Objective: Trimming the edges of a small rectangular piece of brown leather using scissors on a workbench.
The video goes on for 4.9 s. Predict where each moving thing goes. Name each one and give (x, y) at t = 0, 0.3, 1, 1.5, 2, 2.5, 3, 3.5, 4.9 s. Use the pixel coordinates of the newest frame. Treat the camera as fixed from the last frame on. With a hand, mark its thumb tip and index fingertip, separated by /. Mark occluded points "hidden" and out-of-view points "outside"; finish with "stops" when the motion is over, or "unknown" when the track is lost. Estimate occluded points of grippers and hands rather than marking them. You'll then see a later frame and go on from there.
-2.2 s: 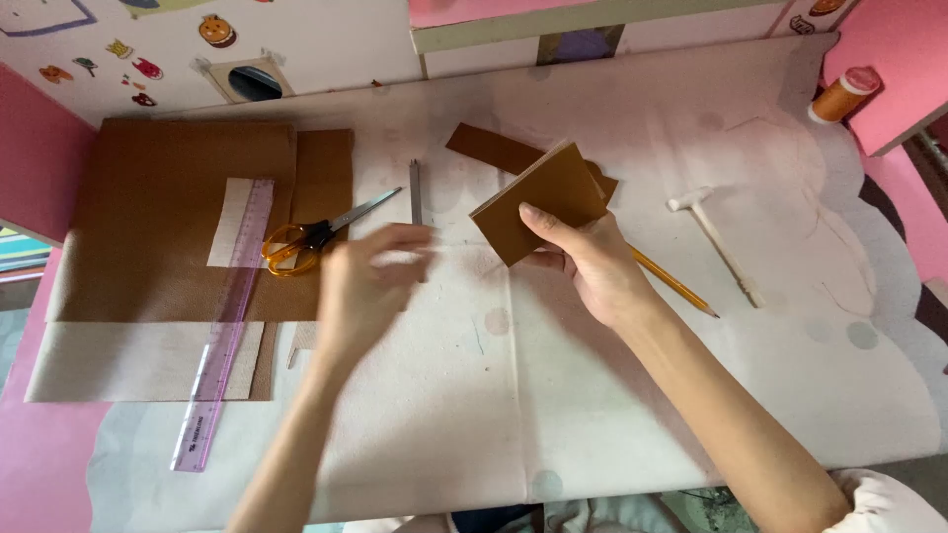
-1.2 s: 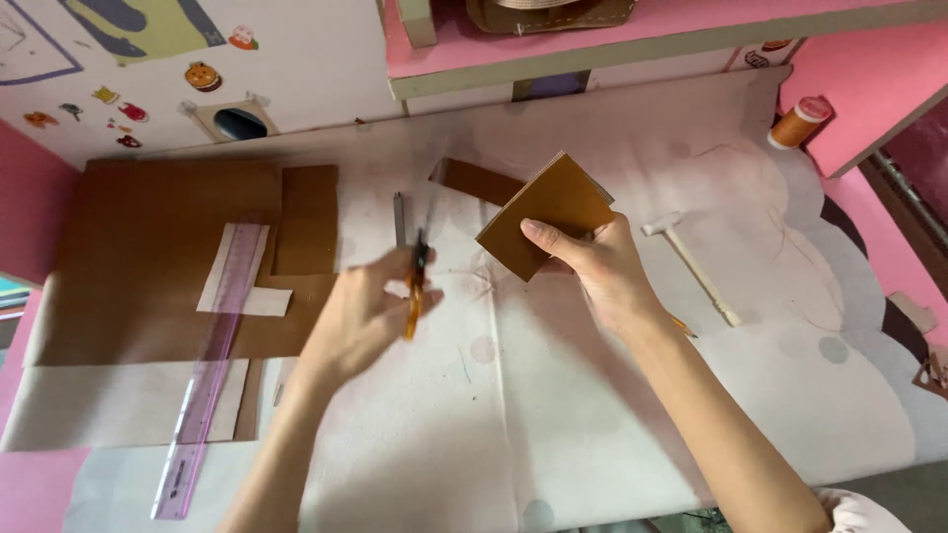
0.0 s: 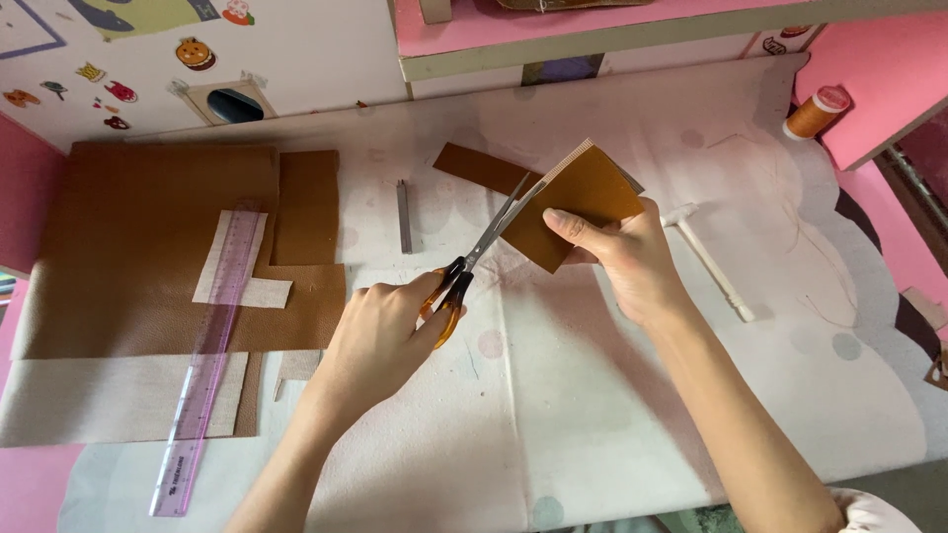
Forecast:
orange and black handled scissors: (471, 261) (469, 262) (499, 285) (392, 241) (388, 244) (382, 246) (371, 244) (376, 238) (371, 229)
small brown leather rectangle: (573, 204) (574, 205) (578, 198) (512, 252) (504, 256) (503, 255) (499, 256) stops
left hand: (445, 314)/(444, 308) (440, 310)/(446, 302) (474, 332)/(467, 275) (464, 277)/(437, 269) (460, 276)/(436, 270) (457, 277)/(430, 271) (452, 275)/(422, 268) (455, 276)/(425, 263) (437, 251)/(424, 264)
right hand: (540, 215)/(547, 192) (539, 213)/(546, 188) (555, 209)/(564, 187) (485, 260)/(493, 235) (503, 239)/(503, 230) (503, 239)/(501, 232) (506, 238)/(502, 233) (515, 232)/(511, 233) (501, 248)/(499, 248)

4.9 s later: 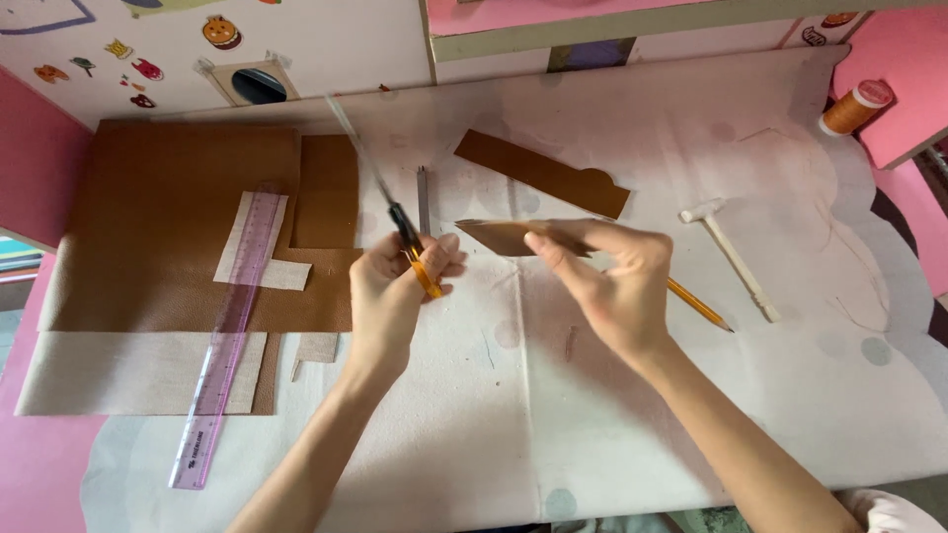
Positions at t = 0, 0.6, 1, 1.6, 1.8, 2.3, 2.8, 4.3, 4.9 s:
orange and black handled scissors: (396, 210) (446, 233) (428, 223) (400, 211) (367, 206) (384, 211) (379, 208) (382, 208) (388, 210)
small brown leather rectangle: (518, 238) (501, 313) (518, 274) (521, 259) (503, 233) stops
left hand: (459, 236)/(445, 250) (500, 290)/(471, 267) (484, 278)/(456, 261) (469, 263)/(442, 255) (445, 247)/(419, 244) (465, 250)/(433, 241) (460, 249)/(425, 243) stops
right hand: (526, 235)/(523, 235) (506, 302)/(501, 300) (513, 266)/(518, 270) (505, 283)/(510, 262) (539, 256)/(555, 252) (537, 238)/(540, 230) (541, 236)/(543, 231) (535, 235)/(537, 227) (542, 241)/(545, 235)

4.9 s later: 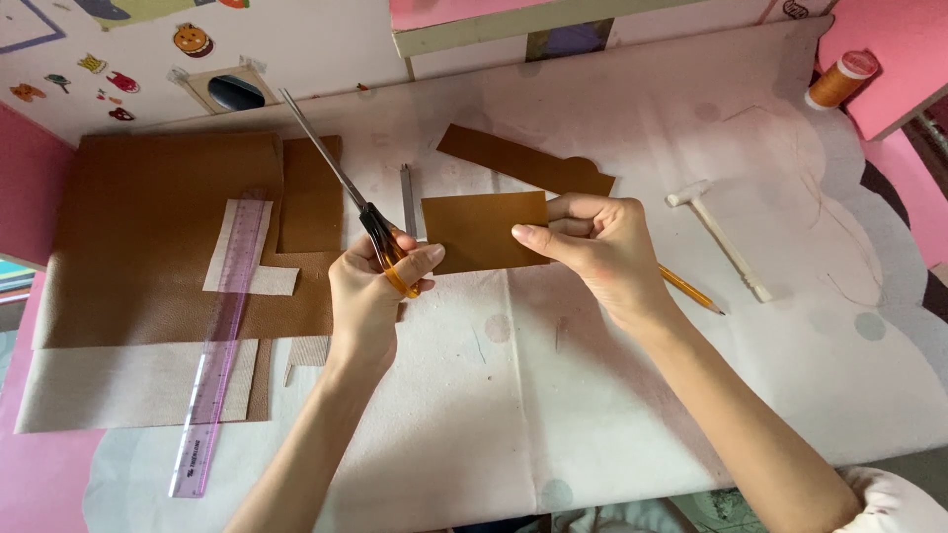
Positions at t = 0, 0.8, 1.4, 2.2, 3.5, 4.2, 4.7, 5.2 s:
orange and black handled scissors: (366, 210) (398, 221) (479, 255) stops
small brown leather rectangle: (487, 232) (519, 243) (575, 187) stops
left hand: (443, 249)/(411, 248) (468, 264)/(442, 264) (468, 313)/(470, 306) (472, 302)/(474, 304) (473, 315)/(479, 302) (479, 304)/(476, 288) (468, 300)/(472, 303) (463, 300)/(469, 308)
right hand: (524, 233)/(528, 227) (491, 237)/(503, 227) (550, 183)/(563, 177) (567, 184)/(575, 176) (563, 183)/(572, 176) stops

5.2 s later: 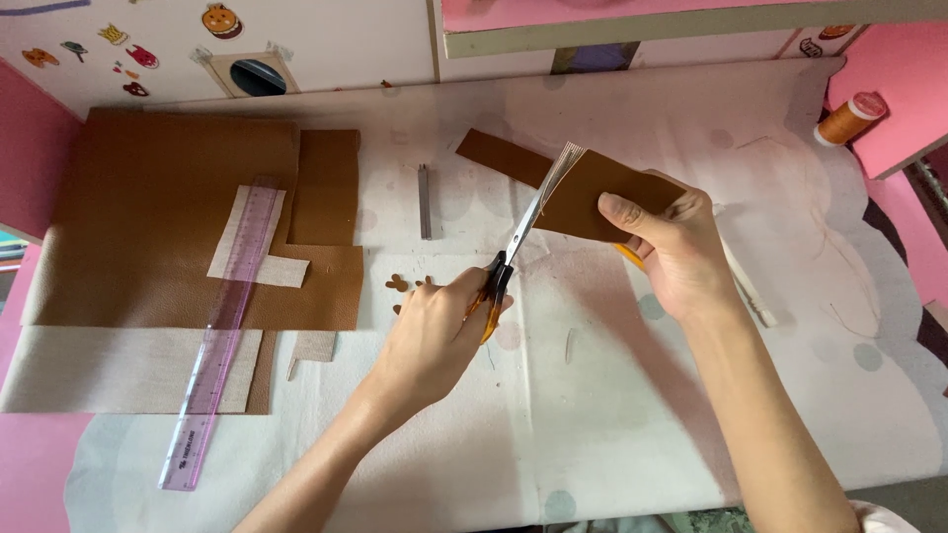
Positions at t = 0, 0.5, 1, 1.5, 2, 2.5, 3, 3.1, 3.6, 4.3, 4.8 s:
orange and black handled scissors: (507, 259) (507, 259) (502, 255) (480, 239) (404, 220) (411, 214) (429, 223) (456, 238) (448, 229) (414, 211) (423, 216)
small brown leather rectangle: (607, 197) (597, 210) (590, 213) (585, 214) (531, 265) (525, 245) (511, 271) (523, 294) (532, 269) (514, 273) (516, 253)
left hand: (481, 303)/(485, 312) (488, 301)/(487, 314) (496, 295)/(488, 312) (478, 278)/(483, 270) (480, 260)/(453, 257) (456, 230)/(456, 251) (495, 285)/(463, 271) (505, 306)/(479, 286) (498, 293)/(476, 278) (475, 266)/(448, 257) (482, 276)/(456, 264)
right hand: (591, 196)/(597, 187) (575, 205)/(584, 200) (565, 213)/(573, 206) (564, 210)/(575, 208) (508, 269)/(518, 257) (532, 243)/(533, 249) (565, 211)/(561, 167) (586, 206)/(549, 187) (553, 235)/(552, 228) (521, 266)/(521, 256) (551, 256)/(551, 243)

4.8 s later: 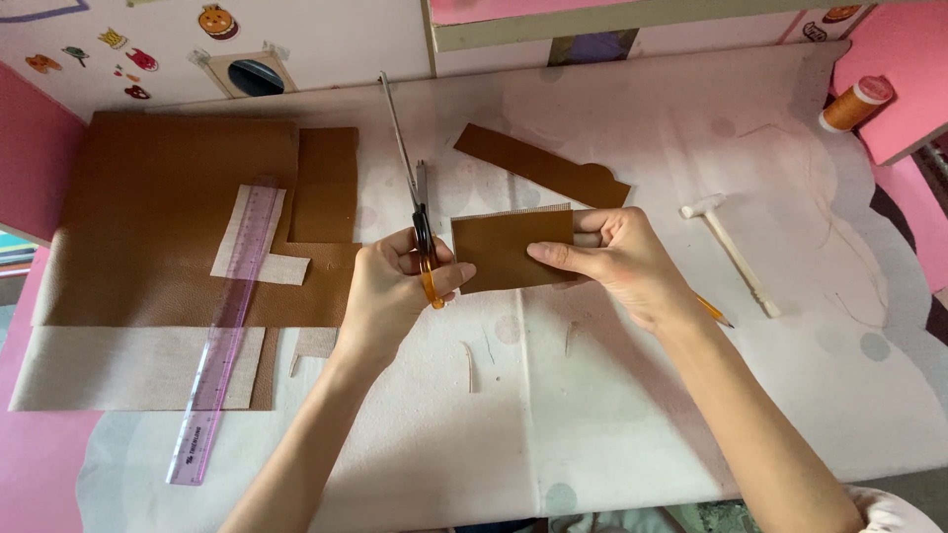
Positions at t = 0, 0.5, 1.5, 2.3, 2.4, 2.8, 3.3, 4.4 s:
orange and black handled scissors: (418, 213) (418, 215) (416, 215) (431, 211) (454, 232) (491, 249) stops
small brown leather rectangle: (512, 249) (512, 250) (516, 254) (554, 205) (579, 182) (602, 169) (599, 172) (595, 172)
left hand: (478, 272)/(452, 260) (477, 273)/(451, 261) (476, 274)/(451, 264) (468, 248)/(467, 257) (475, 281)/(488, 269) (485, 301)/(486, 299) (484, 298)/(480, 305) (478, 293)/(481, 297)
right hand: (548, 251)/(549, 237) (534, 249)/(536, 233) (528, 263)/(527, 247) (560, 213)/(558, 201) (587, 195)/(583, 185) (606, 180)/(606, 170) (603, 180)/(602, 170) (599, 189)/(599, 175)

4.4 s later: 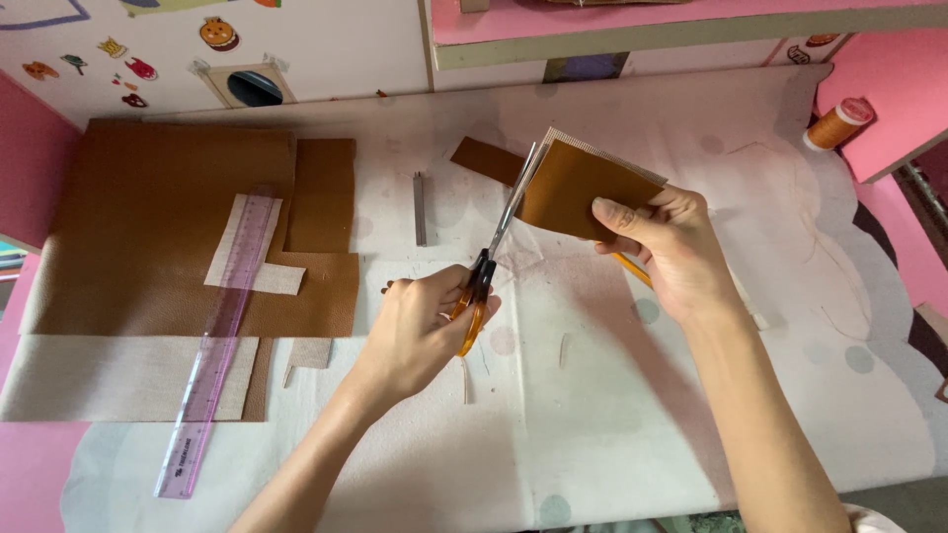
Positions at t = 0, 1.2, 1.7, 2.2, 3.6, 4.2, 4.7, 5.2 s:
orange and black handled scissors: (489, 255) (489, 254) (484, 249) (471, 239) (421, 223) (420, 220) (416, 234) (431, 234)
small brown leather rectangle: (590, 187) (577, 203) (566, 210) (570, 203) (519, 271) (510, 255) (521, 247) (532, 261)
left hand: (475, 303)/(477, 307) (484, 298)/(480, 312) (480, 290)/(481, 304) (477, 281)/(486, 283) (436, 235)/(460, 275) (478, 277)/(446, 262) (475, 270)/(448, 260) (485, 283)/(458, 272)
right hand: (594, 202)/(594, 189) (585, 212)/(586, 195) (569, 219)/(573, 195) (577, 216)/(579, 198) (529, 261)/(521, 257) (580, 222)/(529, 215) (540, 241)/(540, 236) (549, 225)/(546, 229)

